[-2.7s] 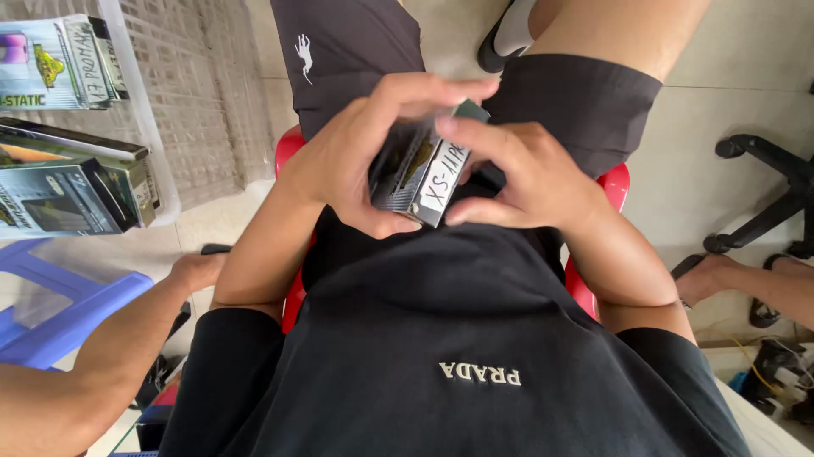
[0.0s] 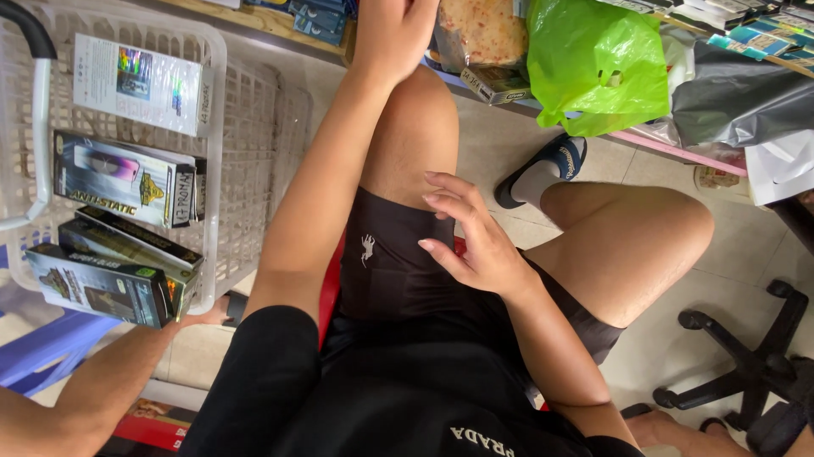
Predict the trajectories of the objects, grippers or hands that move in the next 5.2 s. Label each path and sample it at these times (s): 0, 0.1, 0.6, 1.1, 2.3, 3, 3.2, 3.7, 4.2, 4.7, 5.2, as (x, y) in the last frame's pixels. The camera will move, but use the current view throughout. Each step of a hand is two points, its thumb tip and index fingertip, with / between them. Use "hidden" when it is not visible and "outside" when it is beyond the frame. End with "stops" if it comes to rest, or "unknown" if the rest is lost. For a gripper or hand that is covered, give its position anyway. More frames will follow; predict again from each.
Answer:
dark green box labeled XS-11PRO: hidden (393, 37) (341, 61) (341, 61) hidden hidden hidden hidden hidden hidden hidden
silver anti-static screen protector box: (127, 180) (127, 180) (127, 180) (94, 190) outside outside outside outside outside outside (434, 454)
right hand: (420, 246)/(429, 199) (410, 256)/(415, 210) (328, 330)/(303, 297) (321, 340)/(292, 309) outside/(580, 446) outside/(709, 423) (683, 373)/(656, 351) (651, 355)/(586, 308) (612, 354)/(575, 291) (629, 372)/(646, 342) (645, 368)/(659, 352)

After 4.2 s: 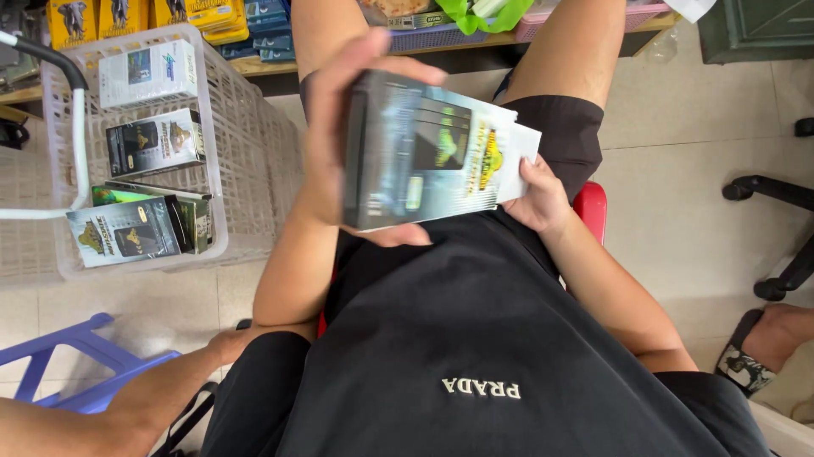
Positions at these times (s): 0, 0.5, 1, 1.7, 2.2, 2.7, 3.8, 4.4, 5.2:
silver anti-static screen protector box: (426, 152) (325, 145) (369, 166) (359, 192) stops
stack of white-sleeved screen protectors: (519, 163) (542, 181) (551, 184) (575, 224) stops
white protective sleeve: hidden hidden (557, 186) (558, 192) (490, 213) (481, 203) (467, 122) (437, 146) (392, 98)
black Super Glass screen protector: hidden hidden hidden hidden hidden hidden (631, 177) (483, 130) (442, 111)
left hand: (426, 248)/(372, 48) (265, 200)/(232, 91) (344, 220)/(301, 127) (320, 151)/(284, 109) (471, 238)/(546, 200) (479, 207)/(534, 193) (468, 154)/(503, 131) (423, 133)/(509, 141) (390, 105)/(448, 99)
right hand: (542, 154)/(500, 138) (578, 177)/(580, 153) (600, 180)/(606, 166) (593, 155)/(621, 148) (550, 186)/(579, 176) (560, 153)/(551, 151) (806, 120)/(768, 119) (511, 196)/(527, 129) (441, 255)/(397, 183)

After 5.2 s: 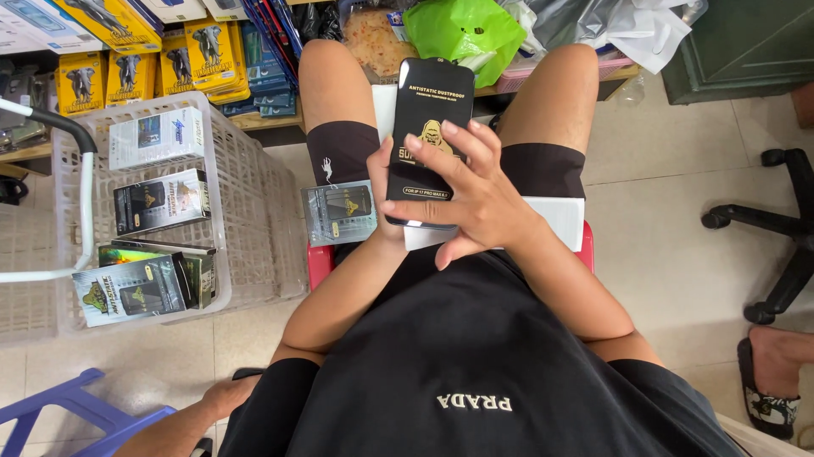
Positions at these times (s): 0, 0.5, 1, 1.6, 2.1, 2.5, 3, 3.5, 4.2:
white protective sleeve: (385, 133) (406, 138) (447, 171) (469, 171) (469, 172) (463, 194) (474, 198) stops
black Super Glass screen protector: (430, 142) (447, 155) (474, 204) (627, 127) (607, 141) (589, 150) (588, 147) (593, 146) (578, 156)
left hand: (384, 139)/(436, 133) (401, 145)/(450, 156) (437, 177)/(490, 196) (460, 171)/(464, 157) (462, 175)/(461, 157) (465, 181)/(466, 162) (467, 188)/(470, 172) (468, 189)/(470, 177) (467, 183)/(467, 165)
right hand: (433, 271)/(391, 207) (480, 218)/(420, 154) (547, 150)/(513, 73) (688, 115)/(726, 93) (696, 132)/(738, 123) (654, 122)/(711, 102) (651, 126)/(700, 106) (658, 127)/(704, 109) (628, 134)/(678, 119)

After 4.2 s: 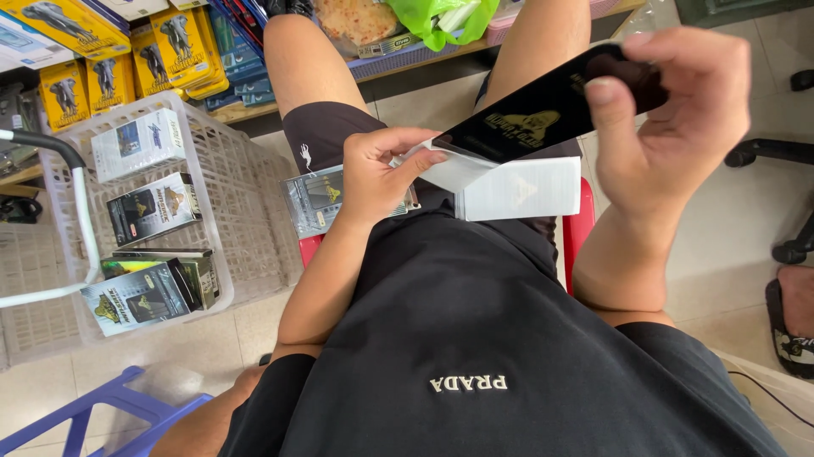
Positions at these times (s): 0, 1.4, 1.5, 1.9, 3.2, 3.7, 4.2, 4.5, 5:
white protective sleeve: (452, 166) (428, 144) (430, 158) (426, 191) (433, 150) (434, 148) (434, 159) (409, 183) (424, 157)
black Super Glass screen protector: (544, 110) (509, 203) (509, 203) (509, 203) (573, 137) (534, 127) (527, 126) (517, 127) (509, 122)
left hand: (438, 155)/(436, 136) (413, 151)/(387, 123) (423, 165)/(413, 148) (422, 198)/(396, 186) (417, 172)/(400, 162) (416, 169)/(402, 162) (415, 155)/(396, 128) (427, 158)/(411, 130) (432, 158)/(423, 144)
right hand: (596, 78)/(650, 51) (452, 155)/(457, 144) (456, 158)/(464, 146) (452, 180)/(463, 163) (623, 149)/(642, 100) (565, 124)/(613, 82) (549, 118)/(602, 82) (524, 113)/(560, 91) (550, 106)/(610, 77)

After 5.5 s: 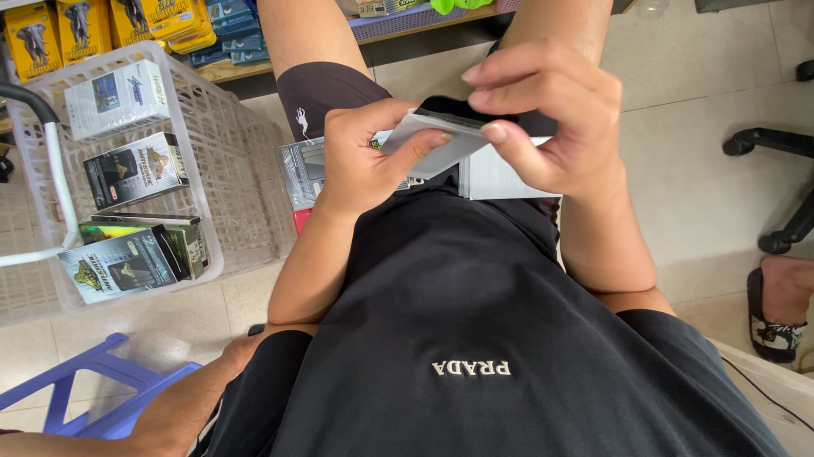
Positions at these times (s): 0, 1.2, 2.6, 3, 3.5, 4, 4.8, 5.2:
silver anti-static screen protector box: (308, 171) (364, 159) (364, 153) (365, 158) (320, 193) stops
white protective sleeve: (439, 143) (436, 110) hidden hidden hidden hidden hidden hidden
white protective sleeve: hidden hidden hidden (525, 152) (544, 156) (475, 195) (427, 196) (429, 194)
left hand: (446, 134)/(436, 120) (390, 190)/(366, 101) (413, 187)/(379, 85) (410, 195)/(393, 103) (427, 182)/(411, 117) (450, 250)/(506, 145) (434, 238)/(491, 157) (440, 240)/(469, 204)
right hand: (480, 113)/(492, 95) (473, 106)/(503, 90) (488, 123)/(488, 79) (524, 149)/(549, 102) (554, 145)/(589, 99) (501, 191)/(527, 147) (486, 153)/(505, 136) (485, 171)/(489, 153)

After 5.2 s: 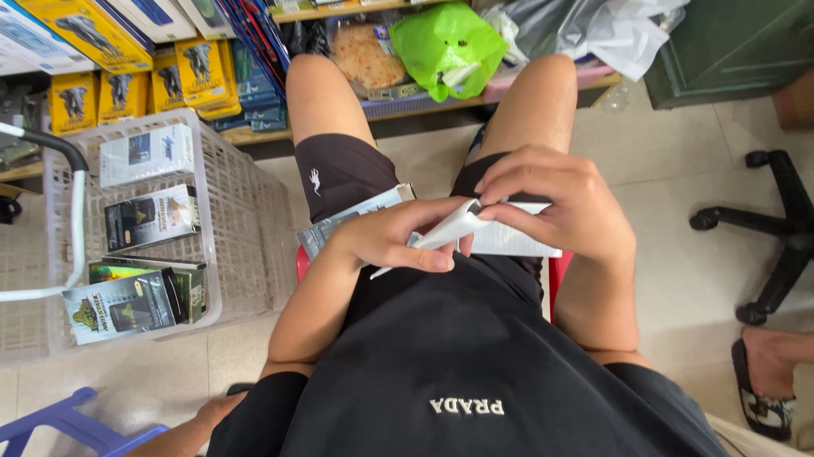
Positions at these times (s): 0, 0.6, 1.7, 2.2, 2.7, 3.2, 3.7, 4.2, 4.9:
white protective sleeve: (439, 232) (457, 240) (446, 188) (416, 168) (349, 133) (352, 141) (374, 146) (418, 169) (465, 221)
black Super Glass screen protector: (473, 207) hidden (481, 214) (453, 189) (402, 150) (404, 147) (423, 163) (462, 197) (515, 204)
left hand: (447, 273)/(472, 245) (474, 258)/(512, 215) (436, 212)/(483, 189) (409, 196)/(487, 187) (354, 154)/(423, 115) (355, 159)/(422, 118) (381, 164)/(430, 156) (418, 187)/(482, 197) (476, 231)/(501, 208)
right hand: (488, 214)/(491, 199) (516, 210)/(528, 193) (544, 155)/(547, 152) (513, 178)/(529, 115) (404, 298)/(370, 243) (418, 294)/(378, 235) (454, 236)/(397, 192) (519, 212)/(445, 149) (528, 176)/(528, 160)

